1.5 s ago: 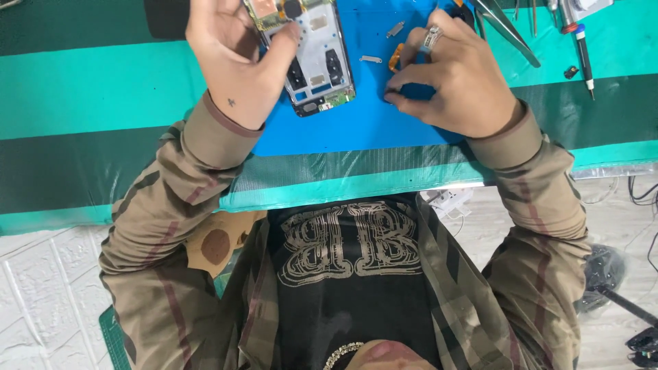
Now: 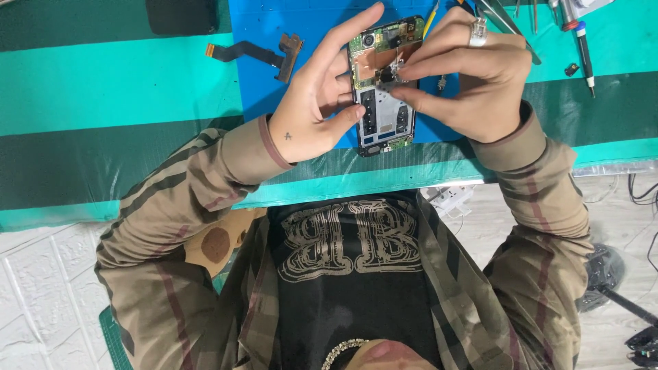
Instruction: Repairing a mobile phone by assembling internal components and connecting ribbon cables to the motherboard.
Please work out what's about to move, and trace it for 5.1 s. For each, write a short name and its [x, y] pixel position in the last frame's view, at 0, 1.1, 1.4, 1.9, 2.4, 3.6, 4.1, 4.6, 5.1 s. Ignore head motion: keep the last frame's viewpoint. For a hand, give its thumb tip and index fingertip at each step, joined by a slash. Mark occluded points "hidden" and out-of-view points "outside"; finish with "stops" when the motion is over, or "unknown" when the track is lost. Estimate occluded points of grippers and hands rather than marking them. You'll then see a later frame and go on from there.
opened phone chassis with motherboard: [387, 87] [382, 87] [383, 89] [387, 95] [381, 90] [373, 107] [376, 110] stops
small irregular metal shield plate: [392, 71] [400, 83] [384, 88] [390, 109] [403, 84] [401, 67] [398, 74] [401, 71] [402, 70]
left hand: [369, 109]/[372, 19] [370, 91]/[371, 27] [371, 93]/[370, 31] [372, 100]/[377, 47] [371, 92]/[374, 39] [373, 94]/[375, 50] [378, 99]/[381, 58] stops
right hand: [385, 92]/[402, 76] [407, 91]/[407, 87] [396, 109]/[393, 95] [406, 136]/[394, 123] [408, 108]/[410, 95] [403, 77]/[416, 63] [398, 90]/[410, 72] [399, 83]/[414, 67] [402, 75]/[414, 60]

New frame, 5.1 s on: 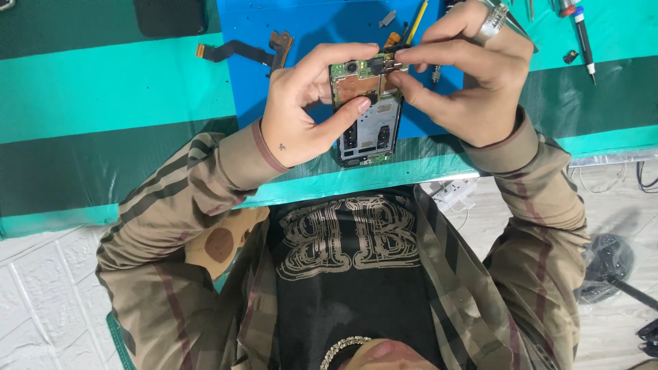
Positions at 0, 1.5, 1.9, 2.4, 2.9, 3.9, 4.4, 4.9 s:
small irregular metal shield plate: [392, 64] [401, 61] [401, 48] [394, 47] [394, 48] [384, 57] [386, 55] [388, 60]
left hand: [367, 97]/[370, 55] [368, 99]/[368, 49] [370, 108]/[370, 37] [357, 106]/[364, 36] [367, 109]/[366, 35] [350, 109]/[366, 36] [350, 111]/[367, 37] [353, 108]/[362, 32]
right hand: [392, 69]/[403, 53] [394, 65]/[406, 32] [398, 52]/[408, 30] [390, 56]/[397, 40] [391, 55]/[400, 37] [380, 73]/[393, 53] [384, 65]/[397, 54] [388, 65]/[396, 51]

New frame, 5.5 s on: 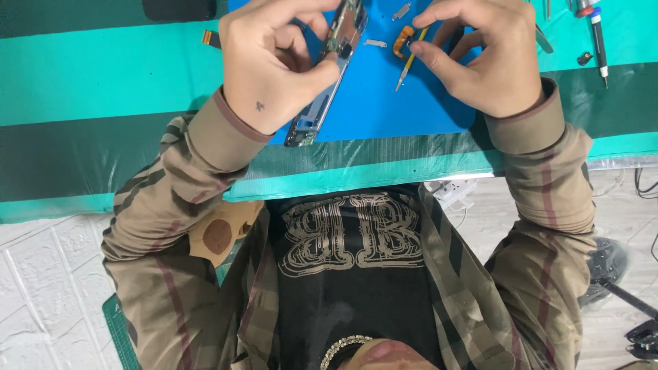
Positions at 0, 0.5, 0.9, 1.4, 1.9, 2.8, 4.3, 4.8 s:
opened phone chassis with motherboard: [328, 70] [334, 79] [330, 80] [332, 78] [328, 70] [352, 88] [311, 26] [341, 21]
small irregular metal shield plate: [409, 43] [405, 45] [407, 43] [407, 44] [410, 43] [394, 39] [403, 28] [403, 28]
left hand: [337, 46]/[336, 4] [342, 66]/[357, 21] [342, 68]/[354, 23] [339, 62]/[352, 12] [329, 48]/outside [351, 74]/[361, 20] outside [310, 7]/outside
right hand: [412, 42]/[421, 25] [404, 48]/[411, 32] [404, 49]/[411, 32] [403, 48]/[412, 34] [405, 44]/[414, 32] [389, 51]/[405, 32] unknown

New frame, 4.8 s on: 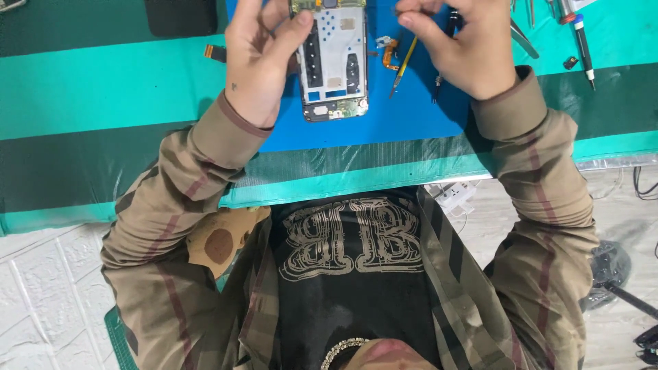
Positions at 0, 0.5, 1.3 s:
opened phone chassis with motherboard: [332, 36] [361, 49] [371, 56]
left hand: [303, 23]/outside [341, 63]/outside [354, 79]/[331, 5]

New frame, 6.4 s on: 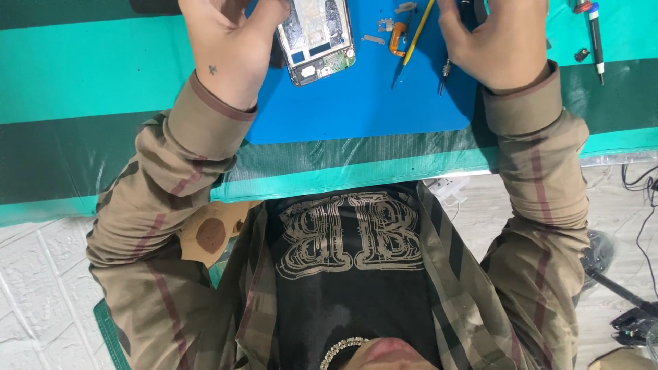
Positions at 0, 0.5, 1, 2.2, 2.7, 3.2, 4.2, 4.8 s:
opened phone chassis with motherboard: hidden hidden [312, 6] [341, 20] [348, 32] [374, 58] [393, 79] [392, 83]
small rectangular metal connector bracket: [405, 7] hidden hidden hidden hidden [416, 23] [377, 69] [373, 75]

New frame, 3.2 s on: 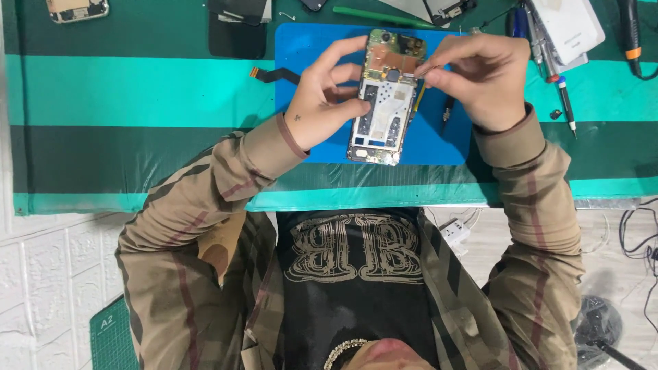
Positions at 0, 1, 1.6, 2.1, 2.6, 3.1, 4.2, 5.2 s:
opened phone chassis with motherboard: [387, 97] [402, 106] [401, 109] [396, 111] [397, 111] [394, 112] [394, 109] [390, 117]
small rectangular metal connector bracket: [419, 73] [389, 100] [386, 106] [383, 106] [384, 106] [383, 105] [386, 104] [376, 95]
left hand: [372, 99]/[370, 42] [385, 121]/[384, 63] [384, 120]/[383, 70] [380, 114]/[379, 73] [380, 114]/[379, 77] [379, 112]/[378, 75] [374, 107]/[376, 71] [371, 96]/[368, 62]
right hand: [426, 72]/[431, 67] [397, 121]/[396, 106] [393, 128]/[392, 114] [390, 130]/[389, 116] [389, 128]/[389, 111] [383, 126]/[386, 111] [400, 112]/[407, 95] [400, 98]/[424, 40]

